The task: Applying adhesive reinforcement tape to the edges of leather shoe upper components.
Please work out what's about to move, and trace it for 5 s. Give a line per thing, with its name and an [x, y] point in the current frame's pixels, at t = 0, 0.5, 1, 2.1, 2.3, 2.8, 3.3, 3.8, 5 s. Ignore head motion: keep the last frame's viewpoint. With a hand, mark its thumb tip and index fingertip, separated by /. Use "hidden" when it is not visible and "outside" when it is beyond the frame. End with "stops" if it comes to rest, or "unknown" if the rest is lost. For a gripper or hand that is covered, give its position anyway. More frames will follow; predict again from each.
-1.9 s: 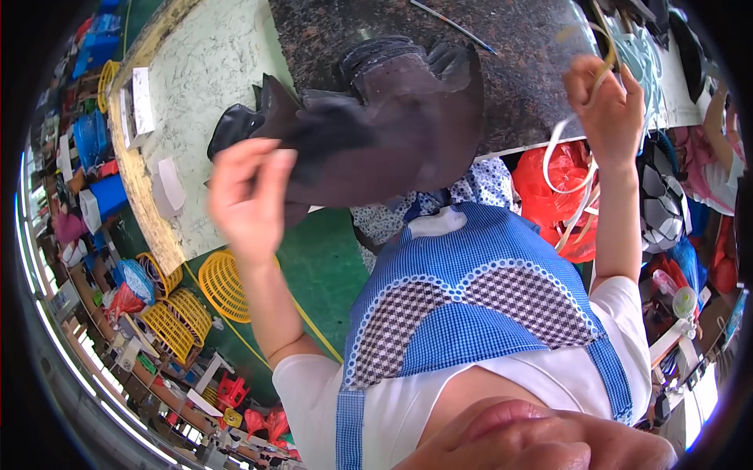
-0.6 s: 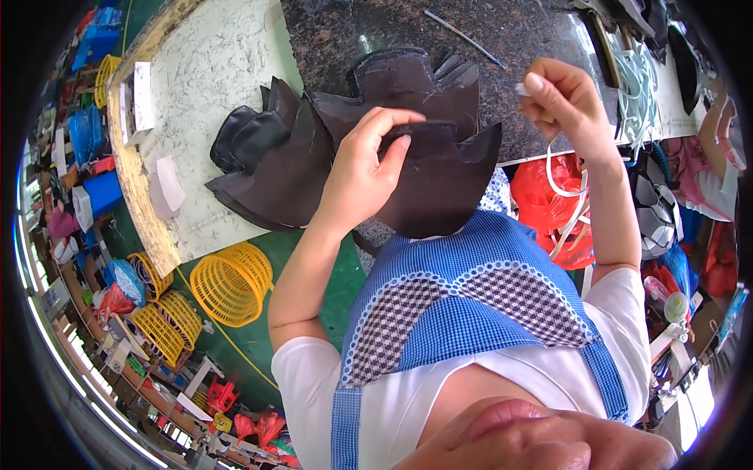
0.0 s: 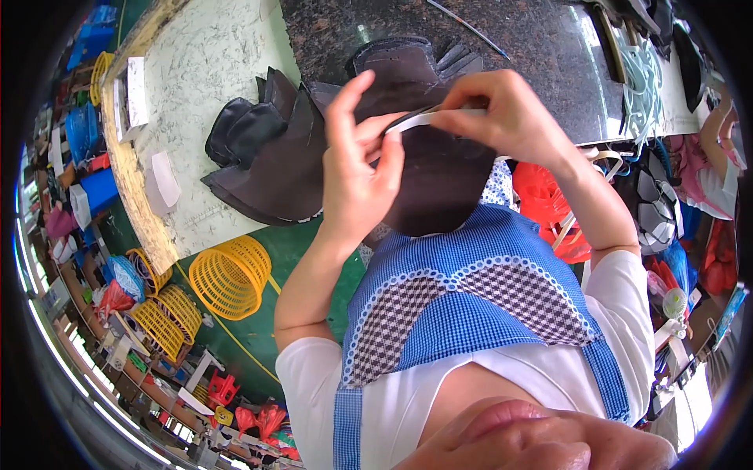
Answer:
dark brown leather shoe upper: [433, 174] [435, 184] [449, 163] [439, 173] [434, 178] [428, 174] [429, 181] [432, 164] [278, 152]
dark brown leather shoe upper: [400, 80] [400, 80] [400, 80] [400, 80] [400, 80] [400, 80] [400, 80] [400, 80] [439, 171]
white adhesive tape strip with tan backing: [429, 117] [428, 120] [436, 82] [430, 80] [421, 84] [464, 117] [438, 163] [564, 104] [452, 120]
left hand: [399, 138]/[364, 76] [429, 147]/[420, 127] [427, 166]/[429, 166] [432, 139]/[381, 77] [426, 120]/[412, 93] [392, 142]/[410, 105] [399, 143]/[404, 128] [390, 118]/[386, 107] [418, 122]/[403, 60]
right hand: [440, 128]/[446, 120] [447, 130]/[453, 107] [440, 118]/[428, 116] [429, 119]/[426, 108] [433, 112]/[425, 98] [459, 143]/[431, 106] [472, 153]/[447, 130] [573, 60]/[546, 56] [470, 114]/[465, 117]

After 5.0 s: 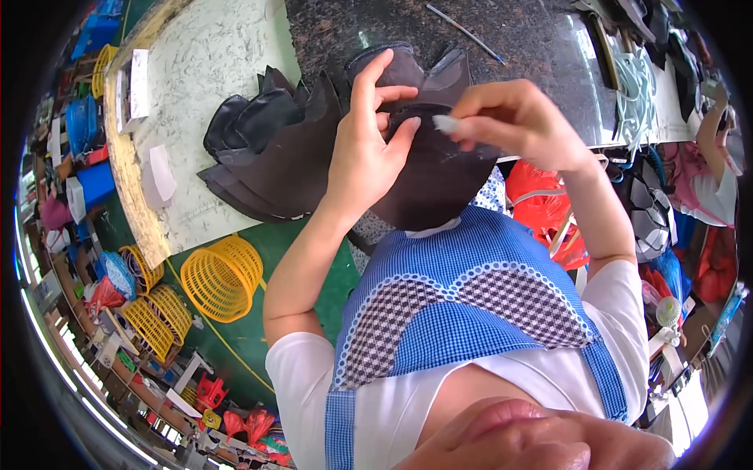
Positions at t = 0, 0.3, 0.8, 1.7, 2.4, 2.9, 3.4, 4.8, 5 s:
dark brown leather shoe upper: [433, 170] [427, 179] [419, 176] [414, 177] [413, 177] [425, 178] [438, 158] [416, 176] [429, 180]
white adhesive tape strip with tan backing: [447, 123] [411, 131] [420, 128] [425, 129] [422, 129] [422, 127] [450, 81] [474, 146] [537, 72]
left hand: [415, 125]/[401, 65] [408, 145]/[392, 83] [390, 145]/[385, 115] [390, 163]/[396, 116] [392, 138]/[385, 114] [414, 146]/[409, 132] [401, 163]/[407, 162] [366, 152]/[376, 137] [388, 131]/[385, 120]
right hand: [465, 117]/[460, 121] [417, 141]/[416, 131] [435, 136]/[441, 109] [448, 129]/[446, 128] [435, 132]/[447, 128] [444, 116]/[454, 98] [453, 117]/[424, 85] [492, 151]/[463, 125] [554, 95]/[521, 72]

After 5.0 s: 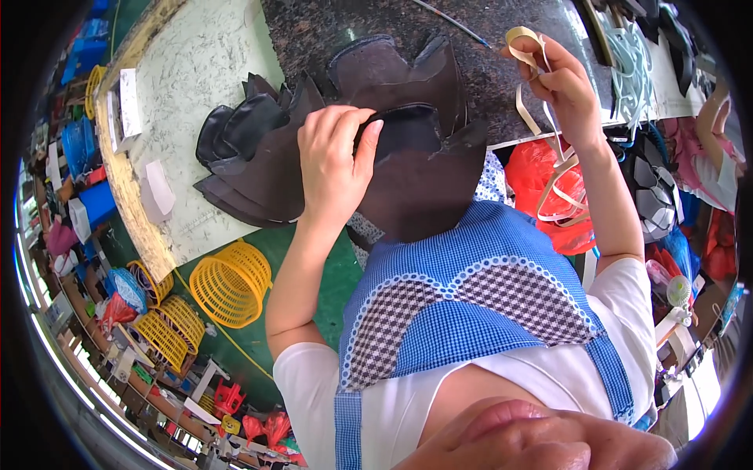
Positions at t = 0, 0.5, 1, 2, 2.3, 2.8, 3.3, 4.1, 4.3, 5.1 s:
dark brown leather shoe upper: [421, 170] [360, 147] [418, 169] [426, 170] [425, 171] [435, 162] [427, 162] [257, 148] stops
dark brown leather shoe upper: [394, 76] [394, 76] [394, 76] [394, 76] [394, 76] [394, 76] [394, 76] [394, 76] [412, 113] [423, 162]
white adhesive tape strip with tan backing: [527, 53] [591, 104] [430, 123] [439, 136] [447, 131] [567, 62] [446, 55] [554, 1] [605, 44] [398, 121]
left hand: [379, 124]/[375, 113] [300, 112]/[302, 101] [404, 143]/[392, 107] [419, 184]/[396, 122] [405, 171]/[388, 126] [406, 153]/[400, 117] [393, 118]/[382, 110] [354, 72]/[343, 47] [373, 107]/[378, 102] [397, 127]/[371, 72]
right hand: [547, 76]/[511, 54] [672, 96]/[585, 57] [453, 142]/[442, 114] [466, 139]/[442, 117] [484, 156]/[459, 129] [529, 64]/[498, 40] [446, 82]/[435, 88] [610, 42]/[572, 32] [652, 75]/[633, 90] [413, 122]/[407, 116]

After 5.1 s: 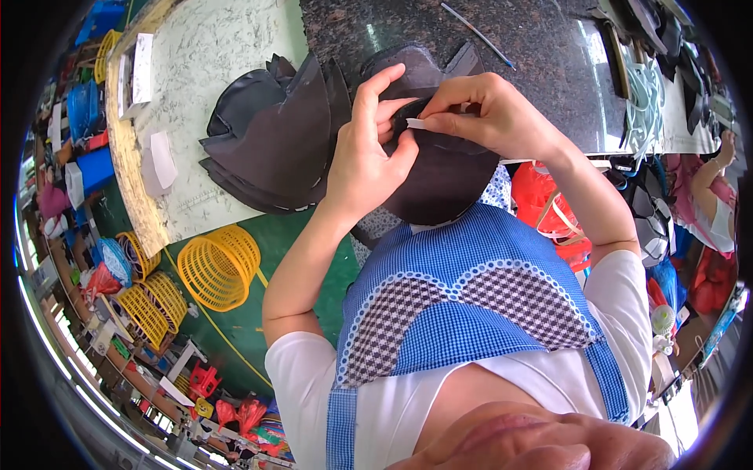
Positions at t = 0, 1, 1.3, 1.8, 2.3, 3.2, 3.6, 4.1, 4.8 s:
dark brown leather shoe upper: [438, 167] [430, 174] [449, 157] [437, 174] [428, 182] [301, 134] [282, 141] stops
dark brown leather shoe upper: [418, 70] [418, 70] [418, 70] [418, 70] [418, 70] [418, 70] [467, 150] [430, 163] [401, 149]
white adhesive tape strip with tan backing: [419, 123] [482, 73] [480, 39] [478, 74] [502, 180] [603, 93] [602, 88] [517, 91] [519, 139]
left hand: [416, 129]/[398, 71] [418, 146]/[407, 116] [421, 160]/[421, 155] [407, 127]/[411, 102] [380, 155]/[409, 122] [280, 94]/[260, 70] [459, 119]/[470, 99] [424, 117]/[418, 84] [498, 166]/[501, 135]
right hand: [434, 127]/[428, 120] [528, 60]/[523, 79] [459, 109]/[446, 106] [455, 112]/[448, 89] [455, 162]/[445, 139] [621, 96]/[602, 95] [644, 105]/[631, 98] [540, 74]/[538, 93] [570, 107]/[569, 147]

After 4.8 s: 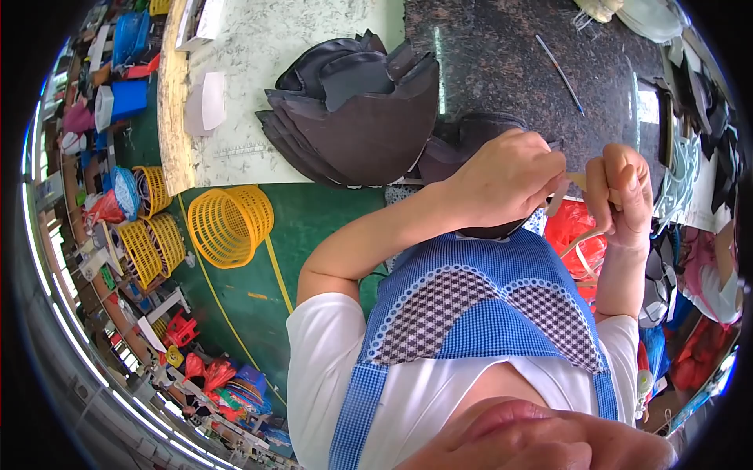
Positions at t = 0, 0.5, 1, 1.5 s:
dark brown leather shoe upper: [476, 159] [509, 191] [509, 189] [504, 185]
white adhesive tape strip with tan backing: [576, 180] [590, 151] [497, 142] [512, 136]
left hand: [549, 198]/[559, 171] [522, 149]/[530, 120] [486, 150]/[494, 76] [479, 140]/[480, 93]
right hand: [631, 166]/[617, 198] [610, 147]/[599, 143] [508, 146]/[501, 140] [534, 143]/[548, 129]

